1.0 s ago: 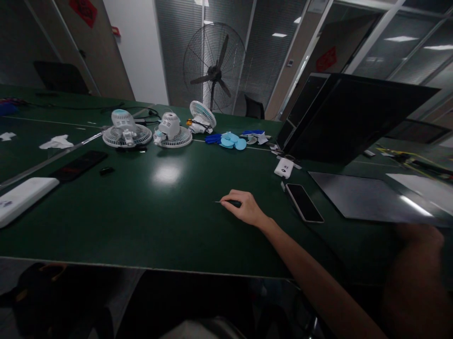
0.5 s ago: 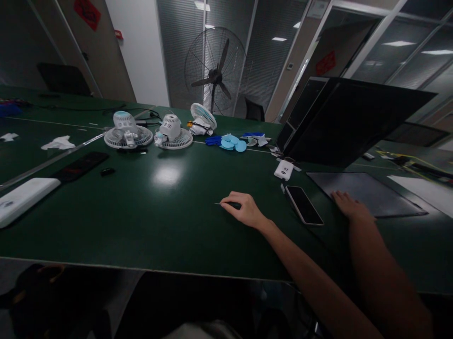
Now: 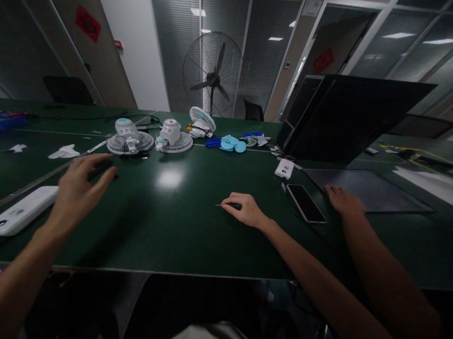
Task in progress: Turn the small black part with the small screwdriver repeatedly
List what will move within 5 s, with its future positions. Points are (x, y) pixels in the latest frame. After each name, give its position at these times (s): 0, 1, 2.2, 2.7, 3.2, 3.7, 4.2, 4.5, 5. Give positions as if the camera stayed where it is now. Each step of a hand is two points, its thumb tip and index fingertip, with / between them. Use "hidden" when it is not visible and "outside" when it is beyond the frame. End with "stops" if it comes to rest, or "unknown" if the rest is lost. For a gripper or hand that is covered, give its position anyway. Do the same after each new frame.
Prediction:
small black part: (140, 186) (187, 198) (209, 207) (181, 195) (112, 176) (115, 177) stops
left hand: (116, 176)/(109, 162) (190, 201)/(192, 198) (215, 212)/(217, 209) (177, 196)/(183, 193) (113, 181)/(110, 174) (107, 185)/(103, 184) (114, 175)/(109, 173) (118, 177)/(113, 176) (121, 178)/(114, 176)

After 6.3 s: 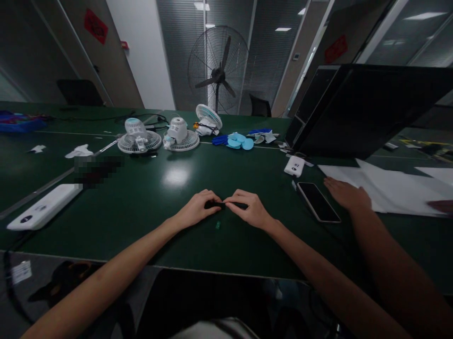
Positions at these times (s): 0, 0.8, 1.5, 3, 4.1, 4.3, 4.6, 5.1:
small black part: (214, 204) (179, 199) (132, 178) (135, 178) (134, 176) (135, 177) (135, 177) (139, 178)
small screwdriver: (226, 202) (234, 196) (233, 197) stops
left hand: (220, 210)/(222, 206) (177, 205)/(181, 198) (128, 179)/(128, 173) (127, 174)/(125, 170) (137, 178)/(134, 175) (137, 178)/(134, 175) (137, 178)/(133, 177) (141, 178)/(138, 179)
right hand: (229, 205)/(224, 203) (237, 199)/(232, 198) (237, 200)/(232, 199) stops

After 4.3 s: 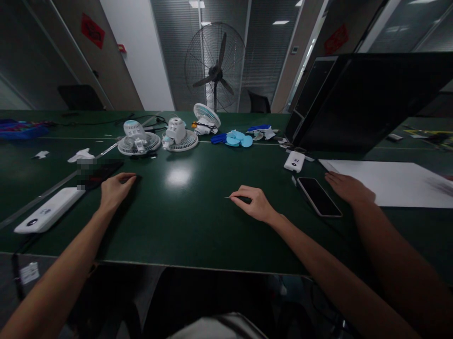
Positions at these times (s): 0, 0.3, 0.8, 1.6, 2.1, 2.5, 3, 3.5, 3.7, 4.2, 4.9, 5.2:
small black part: (134, 178) (135, 178) (139, 179) (214, 199) (213, 199) (212, 199) (214, 200) (213, 200) (213, 200) (198, 195) (132, 179) (133, 180)
left hand: (137, 179)/(134, 176) (137, 179)/(133, 178) (140, 179)/(138, 180) (219, 203)/(223, 200) (218, 203)/(222, 200) (219, 204)/(223, 201) (220, 205)/(224, 201) (220, 204)/(222, 201) (220, 204)/(222, 201) (197, 196)/(201, 195) (129, 185)/(124, 180) (125, 185)/(123, 184)

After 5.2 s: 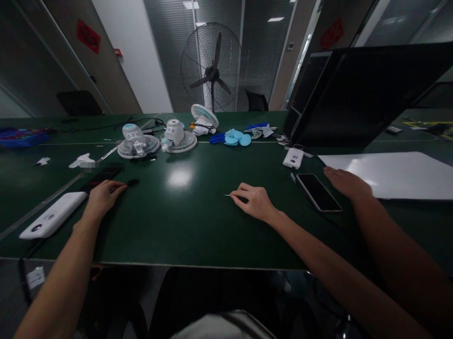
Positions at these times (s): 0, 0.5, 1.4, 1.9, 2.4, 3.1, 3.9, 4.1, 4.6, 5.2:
small black part: (133, 183) (133, 181) (172, 189) (211, 198) (211, 199) (210, 198) (211, 199) (211, 199) (182, 189) (125, 183)
small screwdriver: (231, 195) (230, 195) (229, 196) (228, 199) (226, 200) (225, 199) (219, 202) (219, 202) (227, 193) (229, 193)
left hand: (125, 188)/(123, 187) (136, 182)/(133, 179) (175, 190)/(174, 189) (215, 203)/(219, 194) (216, 204)/(220, 193) (216, 204)/(219, 193) (216, 204)/(220, 193) (216, 204)/(220, 194) (178, 193)/(183, 184) (123, 186)/(115, 183)
right hand: (234, 198)/(230, 195) (234, 198)/(231, 196) (233, 199)/(230, 196) (233, 202)/(229, 199) (230, 202)/(227, 201) (229, 201)/(227, 199) (222, 205)/(219, 201) (222, 204)/(219, 200) (232, 197)/(227, 194) (233, 197)/(229, 193)

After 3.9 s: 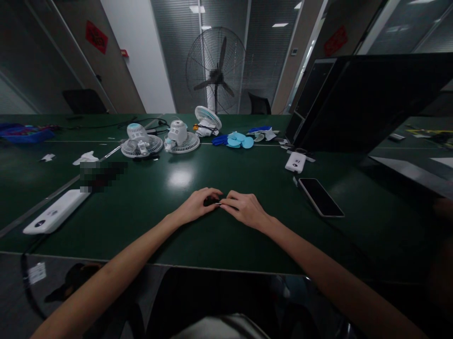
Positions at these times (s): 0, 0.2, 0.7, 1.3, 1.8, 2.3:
small black part: (213, 201) (213, 201) (184, 190) (128, 181) stops
small screwdriver: (221, 203) (221, 204) (230, 195) stops
left hand: (218, 206)/(222, 195) (218, 206)/(222, 196) (181, 193)/(186, 185) (126, 185)/(118, 181) (121, 187)/(118, 186) (110, 187)/(109, 187)
right hand: (224, 207)/(221, 203) (225, 206)/(221, 202) (234, 200)/(230, 196) stops

